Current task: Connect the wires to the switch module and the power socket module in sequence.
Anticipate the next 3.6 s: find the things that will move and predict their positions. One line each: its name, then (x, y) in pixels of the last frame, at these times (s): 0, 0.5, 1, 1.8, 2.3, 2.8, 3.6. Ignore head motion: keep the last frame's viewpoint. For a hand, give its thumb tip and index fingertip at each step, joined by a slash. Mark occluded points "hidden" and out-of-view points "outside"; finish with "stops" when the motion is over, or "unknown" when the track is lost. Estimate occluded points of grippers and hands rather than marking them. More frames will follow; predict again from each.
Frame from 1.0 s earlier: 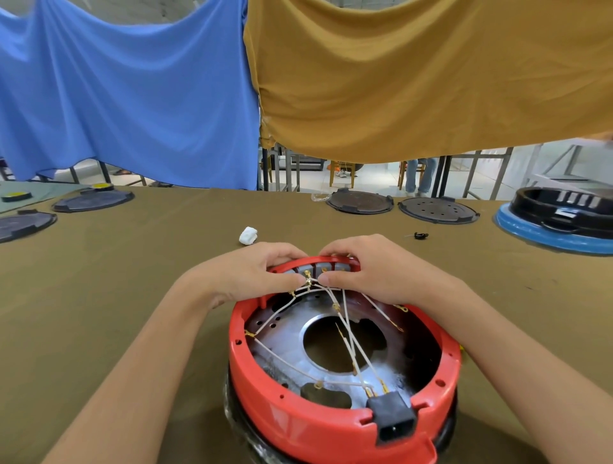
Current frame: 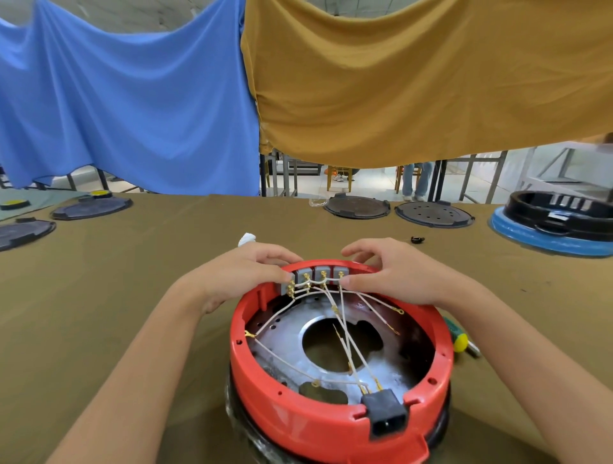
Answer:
red round cooker housing with wiring: (340, 364) (317, 310) (317, 312) (317, 312) (304, 288) (327, 266) (334, 263)
left hand: (289, 275)/(307, 270) (255, 253)/(258, 257) (256, 256)/(263, 258) (254, 256)/(261, 256) (233, 254)/(237, 247) (283, 248)/(283, 229) (312, 272)/(281, 228)
right hand: (337, 276)/(337, 252) (358, 245)/(365, 247) (349, 291)/(363, 297) (352, 300)/(367, 301) (359, 248)/(363, 252) (345, 279)/(361, 236) (363, 279)/(382, 233)

